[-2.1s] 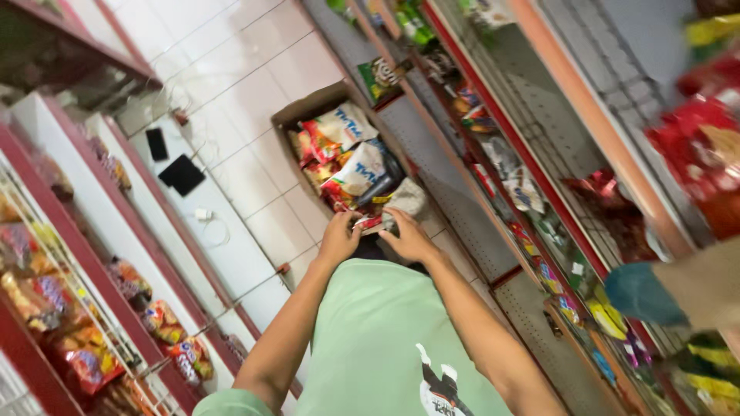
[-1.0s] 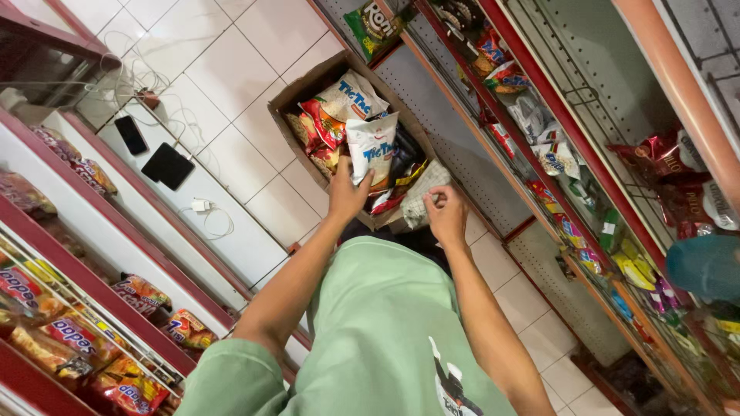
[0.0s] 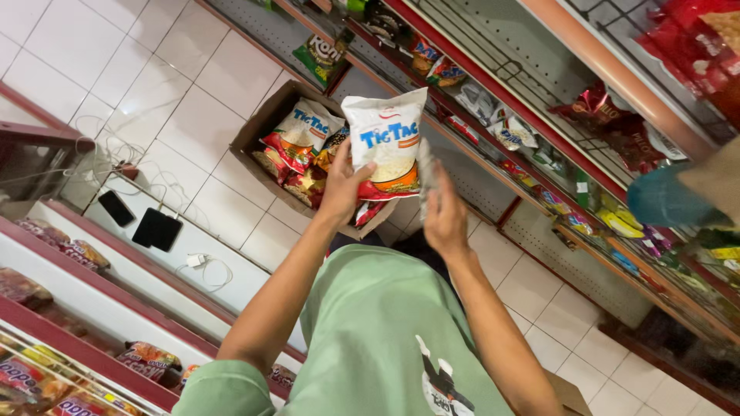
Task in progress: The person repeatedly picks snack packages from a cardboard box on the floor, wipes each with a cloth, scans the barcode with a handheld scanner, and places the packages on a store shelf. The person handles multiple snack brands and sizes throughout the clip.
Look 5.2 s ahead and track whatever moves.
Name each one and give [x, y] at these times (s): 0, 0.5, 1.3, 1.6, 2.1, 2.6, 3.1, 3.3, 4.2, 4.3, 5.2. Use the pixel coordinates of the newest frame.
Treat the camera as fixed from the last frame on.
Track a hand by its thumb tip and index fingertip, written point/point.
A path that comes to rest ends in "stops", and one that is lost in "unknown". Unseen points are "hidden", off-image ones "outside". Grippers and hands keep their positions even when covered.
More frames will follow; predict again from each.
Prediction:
white TicTac snack bag: [386, 143] [366, 150] [334, 173] [393, 187] [407, 190] [402, 184] [386, 162] [393, 151] [361, 130] [364, 139] [353, 139]
checkered wiping cloth: [425, 179] [384, 183] [389, 177] stops
black handheld barcode scanner: [368, 167] [368, 167] [368, 167] [368, 167] [368, 167] [354, 164] [364, 141] [368, 143] [444, 161] [449, 164] [425, 183]
left hand: [374, 166]/[363, 136] [353, 165]/[387, 169] [337, 184]/[367, 181] [383, 189]/[385, 181] [365, 197]/[348, 179] [346, 186]/[354, 191] [375, 181]/[386, 168] [378, 178]/[388, 169] [373, 167]/[361, 137] [366, 171]/[359, 138] [370, 185]/[354, 136]
right hand: [431, 190]/[437, 161] [391, 216]/[379, 185] [399, 199]/[415, 173] [398, 200]/[392, 192] [405, 208]/[415, 188] [403, 203]/[409, 188] [382, 200]/[389, 164] [381, 205]/[394, 167] [432, 190]/[443, 167] [432, 191]/[434, 167] [408, 216]/[416, 202]

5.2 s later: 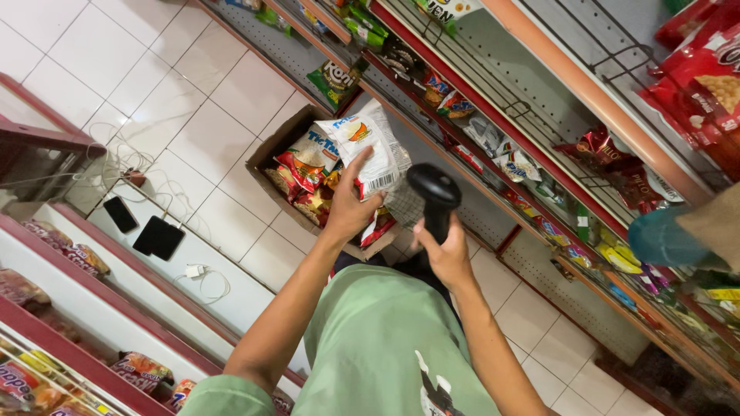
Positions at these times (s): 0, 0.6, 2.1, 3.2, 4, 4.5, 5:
white TicTac snack bag: [369, 150] [370, 148] outside outside outside outside hidden
black handheld barcode scanner: [435, 198] [432, 207] outside outside outside outside [737, 260]
left hand: [381, 196]/[369, 149] [388, 192]/[375, 157] [711, 221]/outside outside outside outside [669, 246]/[679, 242]
right hand: [417, 229]/[425, 216] [417, 237]/[424, 222] [693, 270]/[739, 270] outside outside outside [639, 244]/[643, 223]

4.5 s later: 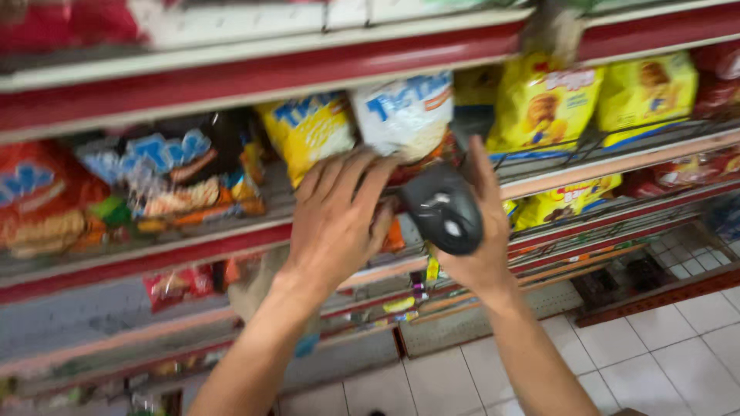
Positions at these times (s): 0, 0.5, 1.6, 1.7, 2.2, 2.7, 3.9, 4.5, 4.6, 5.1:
black handheld barcode scanner: [442, 210] [298, 314] outside outside outside outside outside outside outside outside
left hand: [387, 207]/[394, 156] [249, 355]/[245, 351] outside outside outside outside outside outside outside outside
right hand: [426, 214]/[440, 177] [282, 340]/[275, 323] outside outside outside outside outside outside outside outside

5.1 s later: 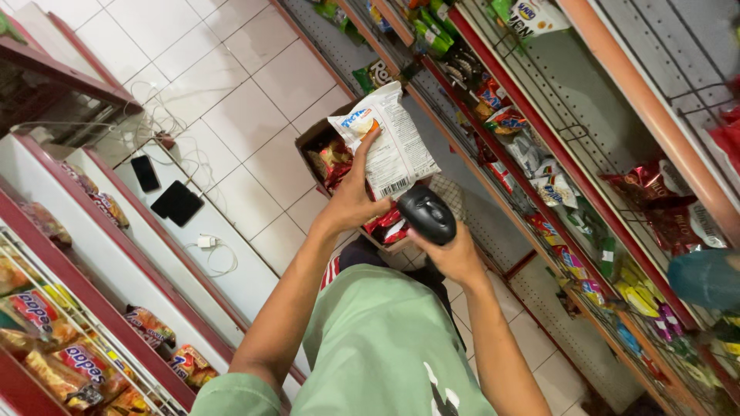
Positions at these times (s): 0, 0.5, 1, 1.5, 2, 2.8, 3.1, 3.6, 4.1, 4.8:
white TicTac snack bag: [386, 143] [339, 178] [392, 202] [441, 185] [463, 183] [440, 187] [468, 207] [655, 256] outside outside
checkered wiping cloth: [447, 196] [447, 196] [443, 197] [467, 199] [539, 208] [568, 277] [644, 334] outside hidden outside
black handheld barcode scanner: [427, 216] [410, 211] hidden hidden hidden hidden hidden hidden hidden hidden
left hand: [387, 203]/[376, 131] [349, 197]/[336, 167] [393, 227]/[394, 184] [421, 231]/[433, 188] [434, 231]/[435, 164] [435, 203]/[450, 208] [454, 207]/[453, 196] [599, 272]/[627, 219] outside outside
right hand: [410, 235]/[416, 224] [406, 224]/[407, 228] [444, 222]/[464, 203] [422, 229]/[420, 202] [449, 233]/[446, 205] [443, 270]/[445, 251] [533, 281]/[528, 264] [595, 292]/[621, 288] outside outside

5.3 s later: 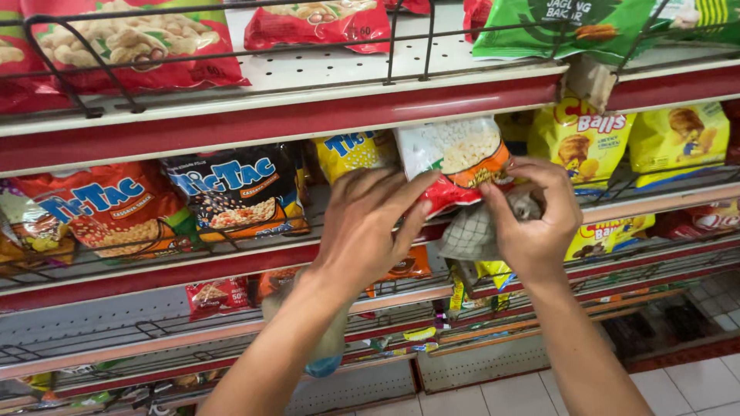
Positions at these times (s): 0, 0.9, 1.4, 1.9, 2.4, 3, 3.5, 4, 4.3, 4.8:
white TicTac snack bag: [456, 162] [428, 153] [439, 149] [427, 144] [420, 122] hidden hidden hidden hidden hidden
checkered wiping cloth: [481, 230] [462, 234] [444, 243] [436, 242] [390, 265] outside outside outside outside outside
left hand: [426, 209]/[433, 173] [428, 217]/[406, 180] [400, 219]/[370, 177] [413, 219]/[409, 176] [378, 284]/[353, 233] outside outside outside outside outside
right hand: [487, 183]/[509, 172] [457, 176]/[473, 166] [428, 194]/[432, 169] [430, 191]/[437, 163] [395, 234]/[407, 210] outside outside outside outside/[248, 402] outside

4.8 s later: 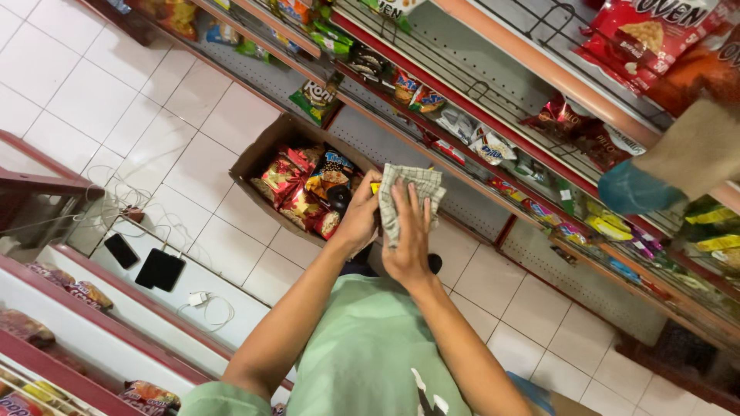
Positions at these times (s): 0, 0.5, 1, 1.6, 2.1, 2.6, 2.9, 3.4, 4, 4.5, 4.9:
checkered wiping cloth: [409, 199] [453, 204] [420, 232] [467, 259] [503, 259] [478, 250] [478, 248] [444, 253] [339, 232] [242, 174] [165, 32]
red and yellow Garuda snack packet: [377, 191] [379, 185] [376, 184] [435, 203] [473, 191] [465, 193] [458, 197] [413, 210] [291, 186] [198, 112] outside
left hand: [384, 188]/[387, 184] [369, 175]/[383, 180] [382, 173]/[399, 174] [405, 166]/[400, 164] [448, 196]/[443, 170] [446, 202]/[447, 189] [438, 206]/[438, 196] [397, 231]/[392, 215] [271, 191]/[278, 190] [147, 104]/[154, 100] outside
right hand: [394, 226]/[399, 193] [463, 203]/[465, 182] [425, 241]/[418, 215] [464, 224]/[467, 230] [549, 226]/[526, 230] [471, 222]/[474, 218] [466, 225]/[472, 218] [428, 224]/[423, 210] [320, 215]/[332, 202] [225, 156]/[240, 140] [150, 7]/outside

